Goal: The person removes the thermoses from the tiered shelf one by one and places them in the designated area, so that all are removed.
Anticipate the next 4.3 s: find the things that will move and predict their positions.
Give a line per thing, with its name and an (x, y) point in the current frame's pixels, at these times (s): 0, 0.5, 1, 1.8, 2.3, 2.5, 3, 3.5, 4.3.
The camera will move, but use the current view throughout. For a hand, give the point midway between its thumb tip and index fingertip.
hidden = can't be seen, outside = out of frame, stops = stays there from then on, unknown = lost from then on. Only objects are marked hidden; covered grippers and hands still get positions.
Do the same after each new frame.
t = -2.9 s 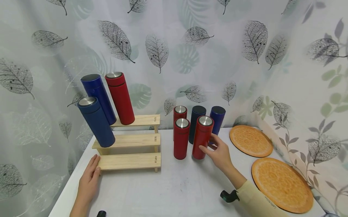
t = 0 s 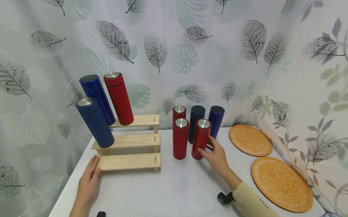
right hand: (203, 141) (208, 139) (212, 138) (208, 129) (195, 124) (189, 122) (172, 118) (154, 113) (139, 108)

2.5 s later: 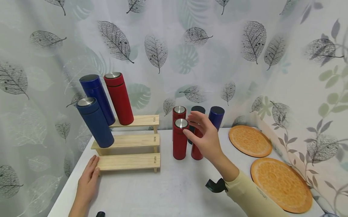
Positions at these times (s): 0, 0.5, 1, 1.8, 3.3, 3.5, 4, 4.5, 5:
right hand: (189, 122) (173, 118) (155, 113) (139, 108) (128, 100) (128, 100) (125, 101) stops

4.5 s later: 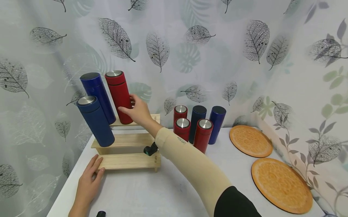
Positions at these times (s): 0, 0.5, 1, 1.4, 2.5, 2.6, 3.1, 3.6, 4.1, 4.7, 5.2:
matte red thermos: (120, 98) (120, 98) (118, 97) (118, 98) (128, 114) (130, 114) (140, 120) (151, 123) (163, 127) (177, 129) (187, 131)
right hand: (125, 101) (124, 100) (123, 100) (122, 103) (132, 119) (133, 120) (143, 125) (155, 129) (167, 132) (179, 134) (191, 137)

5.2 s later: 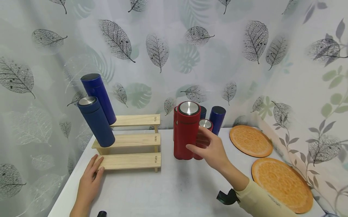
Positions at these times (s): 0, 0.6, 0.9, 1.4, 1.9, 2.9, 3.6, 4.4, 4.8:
matte red thermos: (187, 131) (201, 132) (208, 132) (220, 130) (228, 130) (224, 133) (222, 137) stops
right hand: (191, 136) (203, 138) (211, 138) (223, 136) (229, 134) (225, 137) (224, 139) stops

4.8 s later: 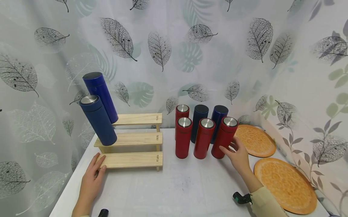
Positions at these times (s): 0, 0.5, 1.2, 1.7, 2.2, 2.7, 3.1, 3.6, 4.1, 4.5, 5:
right hand: (226, 139) (226, 141) (234, 144) (233, 143) (223, 140) (207, 136) (195, 133) (178, 129) (165, 126) (157, 123) (145, 119)

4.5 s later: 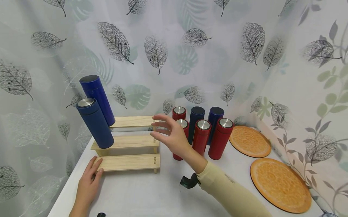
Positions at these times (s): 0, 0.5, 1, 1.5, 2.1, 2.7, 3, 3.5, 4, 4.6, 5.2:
blue thermos with silver lid: (96, 123) (96, 123) (96, 123) (96, 123) (96, 123) (96, 123) (95, 123) (95, 123) (95, 123) (97, 124) (105, 124)
right hand: (154, 125) (142, 121) (132, 121) (127, 122) (113, 120) (104, 121) (101, 122) (100, 123) (100, 124) (102, 124) (109, 126)

